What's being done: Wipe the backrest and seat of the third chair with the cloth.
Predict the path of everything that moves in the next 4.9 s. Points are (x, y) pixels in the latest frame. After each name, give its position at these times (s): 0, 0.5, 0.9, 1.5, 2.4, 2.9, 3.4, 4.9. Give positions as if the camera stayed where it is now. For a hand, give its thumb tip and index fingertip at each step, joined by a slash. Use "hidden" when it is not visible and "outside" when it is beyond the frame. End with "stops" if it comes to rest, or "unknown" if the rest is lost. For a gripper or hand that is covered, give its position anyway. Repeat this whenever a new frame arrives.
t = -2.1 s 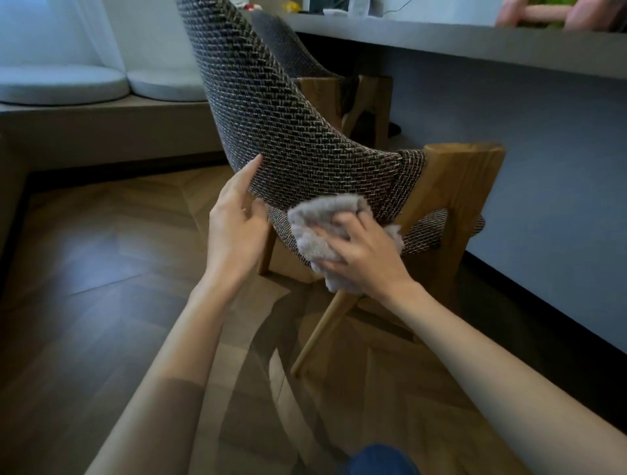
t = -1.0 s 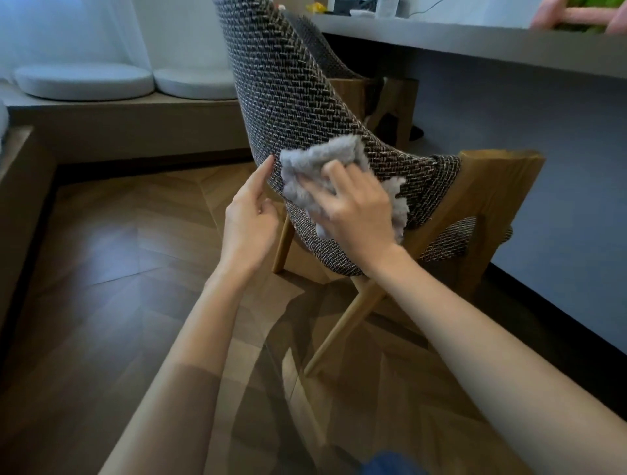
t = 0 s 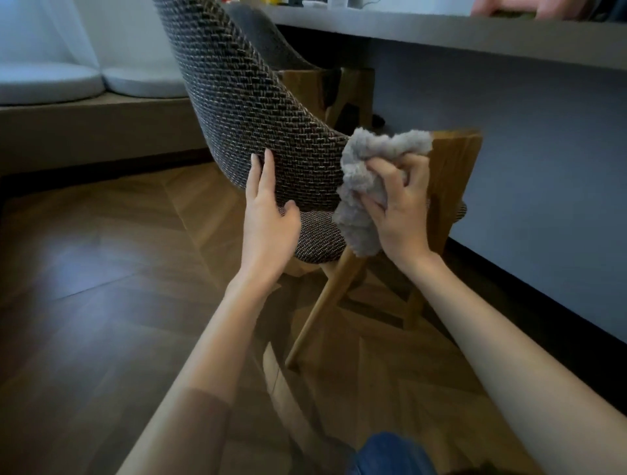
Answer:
gray fluffy cloth: (367, 181) (362, 215) (342, 288) (408, 261) outside outside outside outside
woven gray chair with wooden arms: (338, 191) (338, 191) (338, 191) (338, 191) (313, 144) (330, 158) (334, 160) (189, 145)
left hand: (290, 200)/(265, 145) (311, 215)/(278, 155) (311, 227)/(310, 213) (329, 200)/(332, 189) outside outside outside/(159, 4) outside
right hand: (358, 185)/(370, 159) (360, 212)/(374, 189) (342, 272)/(351, 255) (391, 208)/(396, 212) outside outside outside outside

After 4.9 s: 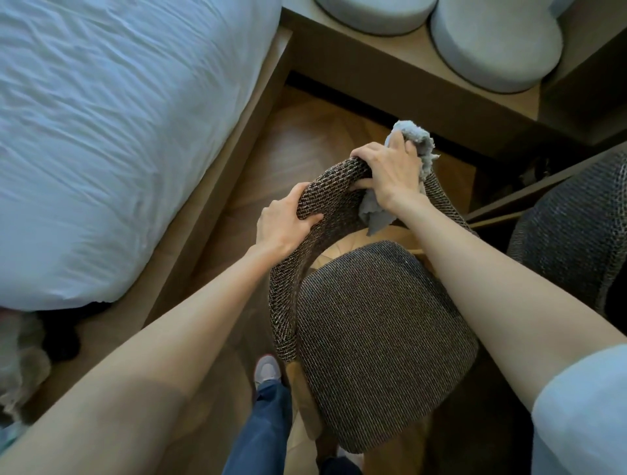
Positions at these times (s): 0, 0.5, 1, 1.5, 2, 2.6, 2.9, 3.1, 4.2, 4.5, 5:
gray fluffy cloth: (400, 168) (400, 268) (519, 413) outside outside (476, 375) (434, 381) (423, 383) (384, 367) (368, 369) (365, 372)
left hand: (322, 211)/(311, 182) (354, 267)/(347, 225) (490, 418)/(484, 405) outside/(519, 431) outside/(479, 463) (430, 407)/(442, 381) (396, 434)/(403, 409) (389, 423)/(388, 411) (353, 363)/(351, 346) (345, 362)/(342, 344) (343, 356)/(344, 340)
right hand: (348, 180)/(352, 154) (415, 255)/(405, 233) (533, 383)/(525, 361) (550, 462)/(538, 454) (555, 432)/(540, 430) (544, 363)/(532, 355) (497, 390)/(485, 388) (484, 389)/(472, 388) (398, 349)/(393, 334) (368, 364)/(363, 344) (360, 393)/(350, 351)

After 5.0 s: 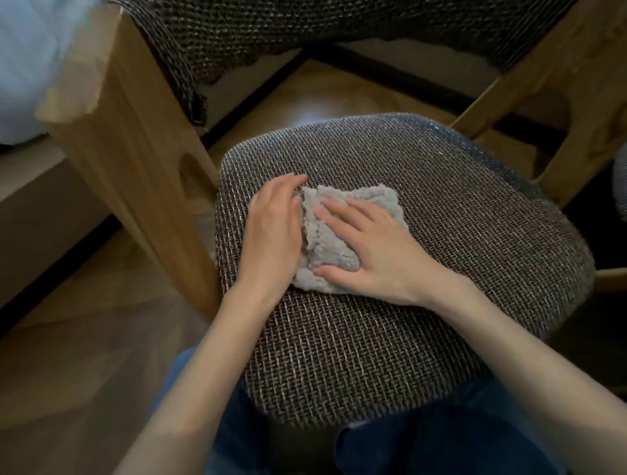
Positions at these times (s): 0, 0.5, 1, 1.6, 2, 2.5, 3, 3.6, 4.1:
gray fluffy cloth: (338, 238) (332, 227) (358, 184) (303, 141) (282, 141) (353, 121) (253, 132) (332, 112) (415, 118)
left hand: (295, 196)/(303, 171) (269, 194)/(269, 168) (276, 192)/(273, 174) (270, 190)/(259, 171) (268, 186)/(253, 165) (273, 184)/(266, 163) (270, 184)/(253, 162) (277, 186)/(265, 162) (277, 187)/(266, 165)
right hand: (318, 269)/(314, 202) (340, 258)/(321, 220) (365, 156)/(363, 153) (308, 121)/(314, 96) (285, 136)/(297, 151) (342, 129)/(364, 133) (246, 142)/(259, 137) (342, 113)/(329, 109) (424, 122)/(426, 120)

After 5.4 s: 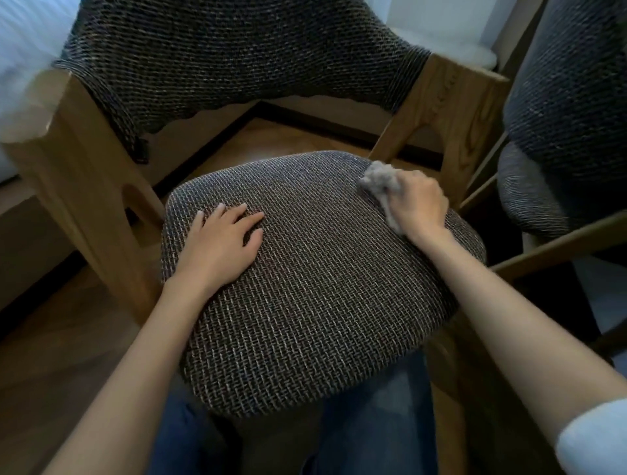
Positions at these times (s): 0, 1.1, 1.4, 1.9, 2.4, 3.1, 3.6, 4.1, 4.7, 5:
gray fluffy cloth: (383, 188) (348, 248) (451, 214) (403, 272) (448, 246) (281, 194) (233, 159) (281, 242) (280, 224) (233, 170)
left hand: (261, 226)/(262, 207) (290, 236)/(290, 216) (289, 236)/(291, 216) (290, 236)/(291, 216) (290, 235)/(291, 216) (240, 257)/(243, 237) (235, 251)/(237, 237) (230, 256)/(234, 241) (200, 277)/(203, 256) (149, 279)/(75, 262)
right hand: (390, 182)/(396, 185) (344, 256)/(365, 268) (450, 207)/(461, 208) (402, 270)/(408, 269) (444, 255)/(449, 253) (284, 191)/(289, 194) (228, 159)/(235, 158) (289, 256)/(277, 239) (278, 227)/(275, 209) (229, 169)/(234, 161)

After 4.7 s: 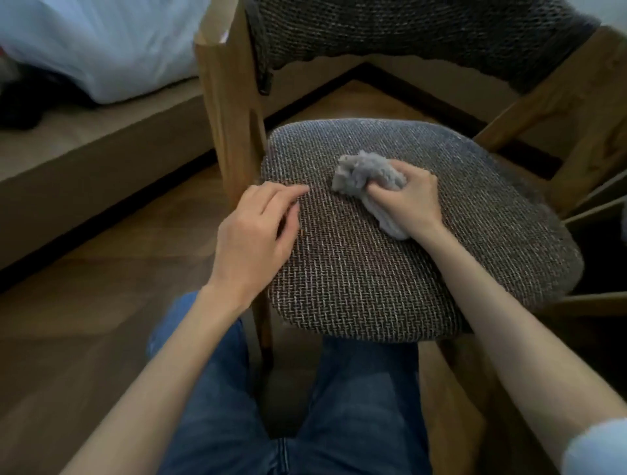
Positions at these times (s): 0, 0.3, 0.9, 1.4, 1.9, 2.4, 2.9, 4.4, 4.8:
gray fluffy cloth: (368, 181) (335, 122) (324, 199) (304, 110) (283, 168) (307, 270) (314, 258) (556, 233) (443, 207)
left hand: (295, 204)/(301, 187) (257, 194)/(209, 163) (251, 184)/(241, 170) (253, 187)/(243, 169) (253, 186)/(241, 167) (248, 180)/(234, 163) (249, 184)/(233, 168) (399, 238)/(407, 215) (392, 202)/(396, 184)
right hand: (367, 184)/(368, 166) (332, 120)/(338, 113) (327, 206)/(327, 192) (294, 114)/(305, 117) (289, 184)/(285, 172) (319, 291)/(307, 257) (313, 282)/(317, 254) (554, 234)/(562, 233) (438, 212)/(447, 224)

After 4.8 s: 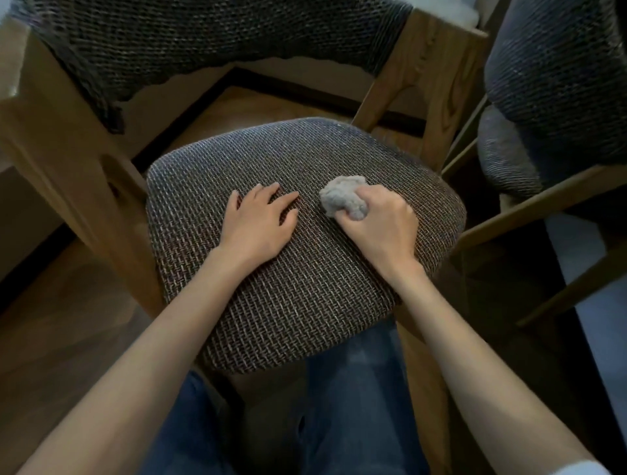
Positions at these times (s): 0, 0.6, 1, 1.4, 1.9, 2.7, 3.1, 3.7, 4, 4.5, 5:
gray fluffy cloth: (344, 197) (348, 190) (383, 140) outside outside outside (205, 12) outside outside (172, 5) outside
left hand: (297, 206)/(296, 187) (294, 206)/(290, 189) (317, 136)/(314, 114) unknown
right hand: (341, 203)/(353, 211) (346, 201)/(354, 200) (382, 123)/(380, 140) outside outside outside (200, 21)/(203, 2) outside outside (160, 19)/outside outside

